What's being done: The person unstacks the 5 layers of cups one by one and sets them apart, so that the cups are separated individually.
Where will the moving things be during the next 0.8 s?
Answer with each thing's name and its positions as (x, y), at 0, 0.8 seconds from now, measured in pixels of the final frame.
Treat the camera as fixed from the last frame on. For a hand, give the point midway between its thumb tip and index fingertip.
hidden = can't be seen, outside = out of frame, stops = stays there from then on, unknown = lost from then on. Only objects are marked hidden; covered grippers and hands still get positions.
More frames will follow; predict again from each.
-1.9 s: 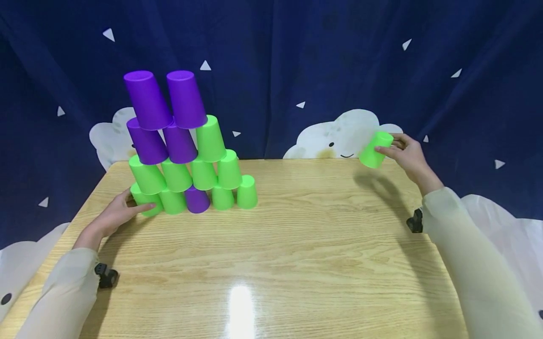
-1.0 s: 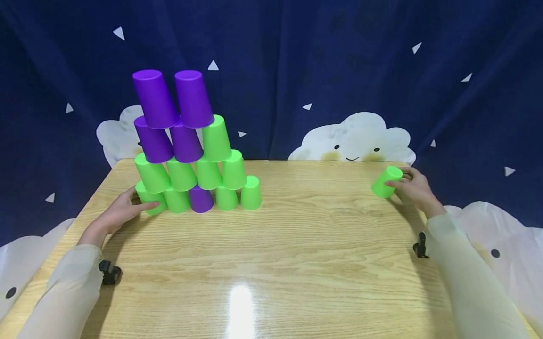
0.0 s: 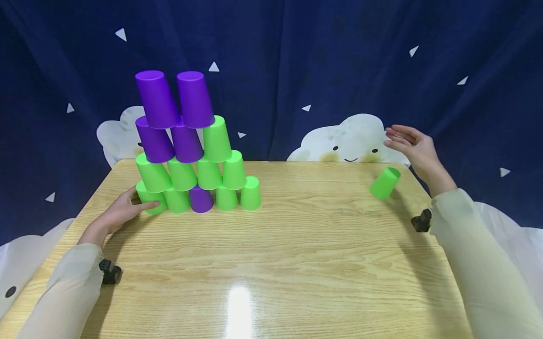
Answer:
right hand: (389, 136) (250, 71)

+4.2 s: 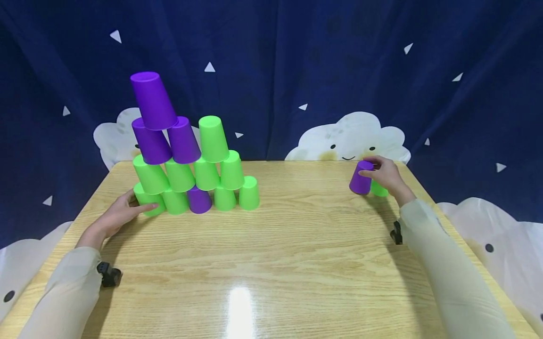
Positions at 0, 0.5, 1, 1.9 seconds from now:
right hand: (363, 165) (364, 164) (364, 152) (267, 115)

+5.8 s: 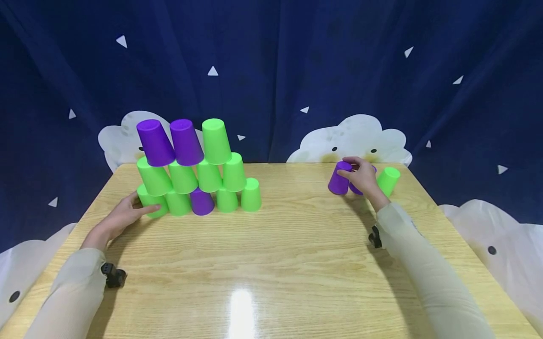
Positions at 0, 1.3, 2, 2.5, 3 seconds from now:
green plastic cup: (216, 142) (216, 142) (216, 142) (216, 142) (240, 123)
right hand: (344, 165) (315, 135) (218, 121) (211, 125) (235, 108)

